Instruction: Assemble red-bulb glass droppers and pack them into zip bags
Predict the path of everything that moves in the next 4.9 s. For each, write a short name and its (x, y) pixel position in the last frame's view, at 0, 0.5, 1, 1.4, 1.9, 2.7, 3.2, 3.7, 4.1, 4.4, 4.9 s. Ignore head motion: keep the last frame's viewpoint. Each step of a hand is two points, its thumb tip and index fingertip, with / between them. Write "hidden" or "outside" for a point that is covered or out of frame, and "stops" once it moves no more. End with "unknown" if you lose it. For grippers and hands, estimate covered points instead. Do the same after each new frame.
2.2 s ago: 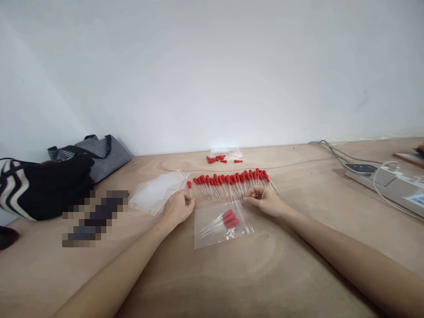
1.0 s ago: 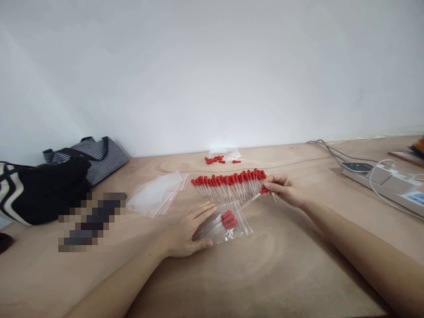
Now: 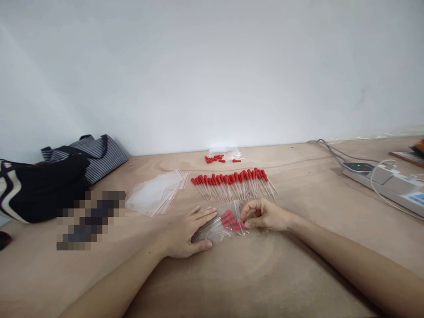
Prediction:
clear zip bag: (219, 224) (218, 225) (218, 225) (218, 225) (218, 225) (222, 224) (222, 224) (222, 223) (223, 225) (225, 230) (204, 220)
red-bulb glass dropper: (199, 189) (199, 189) (199, 189) (196, 192) (212, 199) (252, 198) (233, 207) (220, 216) hidden hidden hidden
left hand: (212, 246)/(220, 214) (212, 248)/(220, 215) (188, 183)/(196, 179) (187, 186)/(189, 188) (196, 186)/(203, 190) (218, 241)/(227, 217) (217, 241)/(228, 218) unknown
right hand: (244, 229)/(243, 222) (237, 231)/(243, 224) (240, 224)/(243, 220) (240, 224)/(243, 220) (238, 199)/(234, 196) (256, 185)/(258, 189) (240, 201)/(247, 199) (230, 210)/(231, 208) (230, 212)/(235, 205) (231, 219)/(236, 218) (218, 221)/(215, 217)

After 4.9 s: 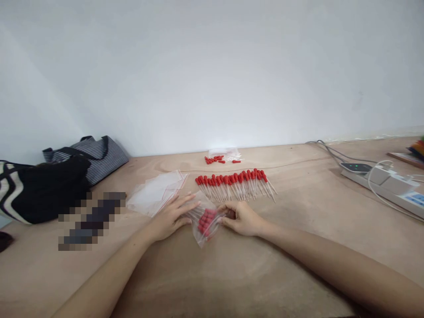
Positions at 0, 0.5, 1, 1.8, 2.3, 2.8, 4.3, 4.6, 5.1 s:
clear zip bag: (204, 221) (198, 213) (195, 203) (192, 201) (193, 200) (190, 199) stops
left hand: (191, 217)/(200, 204) (197, 225)/(196, 214) (191, 215)/(189, 220) (179, 221)/(185, 219) (176, 216)/(181, 217) (185, 214)/(189, 214) (179, 215)/(186, 213) (179, 214)/(185, 214) (175, 213)/(180, 214)
right hand: (218, 221)/(215, 217) (211, 218)/(206, 207) (209, 211)/(203, 212) (206, 206)/(209, 209) (206, 211)/(210, 213) (194, 211)/(197, 213) (187, 212)/(190, 213) (188, 211)/(191, 212) (195, 206)/(199, 209)

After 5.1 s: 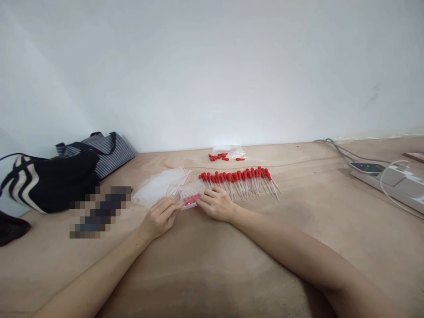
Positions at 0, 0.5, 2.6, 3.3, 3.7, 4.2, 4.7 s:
clear zip bag: (191, 195) (190, 196) (188, 180) stops
right hand: (198, 201)/(202, 205) (193, 206)/(198, 210) (249, 216)/(252, 218) (245, 217)/(239, 213) (244, 222)/(238, 219) (246, 245)/(234, 227) (250, 262)/(226, 227)

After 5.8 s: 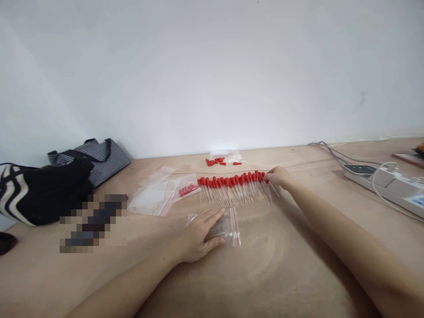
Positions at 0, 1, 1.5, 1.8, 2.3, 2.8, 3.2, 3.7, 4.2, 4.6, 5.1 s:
red-bulb glass dropper: (273, 186) (228, 218) (217, 233) (219, 232) (222, 230) (222, 230) (222, 230) (222, 230) hidden hidden hidden
red-bulb glass dropper: hidden (270, 184) (270, 184) (270, 184) (272, 184) (271, 187) (255, 204) (239, 224) (223, 234) (225, 238) (225, 238)
left hand: (224, 240)/(226, 210) (224, 239)/(224, 208) (227, 239)/(228, 207) (225, 245)/(225, 210) (218, 242)/(222, 220) (218, 242)/(223, 219) unknown
right hand: (265, 178)/(266, 179) (238, 214)/(241, 211) (231, 229)/(230, 227) (232, 237)/(230, 230) (267, 179)/(270, 174) (269, 182)/(268, 173) (257, 196)/(261, 187) (248, 225)/(249, 221) (237, 232)/(239, 231) (264, 175)/(266, 174) (263, 172)/(265, 172)

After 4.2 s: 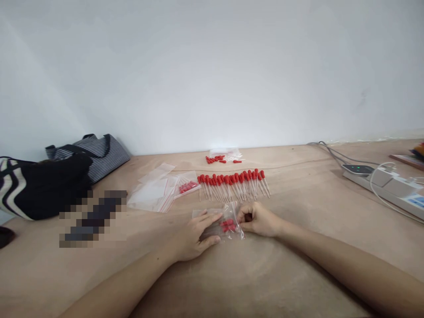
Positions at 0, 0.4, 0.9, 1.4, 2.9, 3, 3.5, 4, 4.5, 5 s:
red-bulb glass dropper: (265, 182) (265, 182) (270, 180) (255, 206) (224, 229) hidden hidden hidden hidden hidden
red-bulb glass dropper: hidden hidden hidden hidden hidden hidden (230, 188) (249, 192) (250, 201) (226, 218)
left hand: (219, 240)/(223, 215) (216, 241)/(224, 219) (217, 245)/(226, 224) (218, 244)/(224, 222) (218, 243)/(222, 218) (217, 244)/(222, 219) (215, 246)/(222, 221) (215, 246)/(222, 220) (213, 245)/(217, 208) (214, 245)/(218, 208)
right hand: (236, 229)/(238, 228) (263, 174)/(265, 172) (263, 170)/(264, 170) (258, 192)/(261, 190) (240, 221)/(238, 227) (241, 204)/(244, 208) (229, 187)/(228, 178) (244, 185)/(248, 172) (253, 191)/(255, 189) (234, 215)/(238, 213)

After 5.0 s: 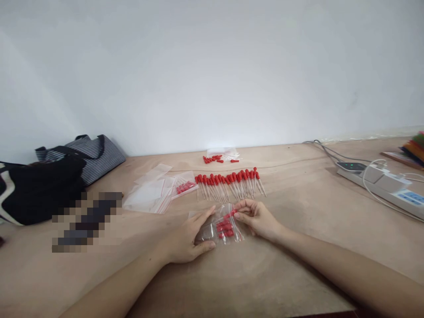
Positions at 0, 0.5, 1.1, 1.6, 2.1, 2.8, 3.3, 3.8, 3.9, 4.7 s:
red-bulb glass dropper: (224, 217) (215, 224) (214, 222) (214, 222) (214, 222) hidden hidden hidden hidden hidden
red-bulb glass dropper: hidden hidden hidden (220, 186) (228, 191) (244, 201) (221, 213) (215, 217) (213, 218) hidden
left hand: (212, 245)/(216, 208) (212, 245)/(216, 208) (212, 247)/(219, 218) (213, 249)/(219, 219) (213, 247)/(219, 217) (213, 247)/(215, 207) (213, 246)/(214, 207) (212, 246)/(213, 206) (212, 246)/(213, 206) (198, 226)/(211, 216)
right hand: (232, 214)/(235, 212) (225, 217)/(224, 217) (231, 209)/(234, 208) (218, 183)/(218, 174) unknown

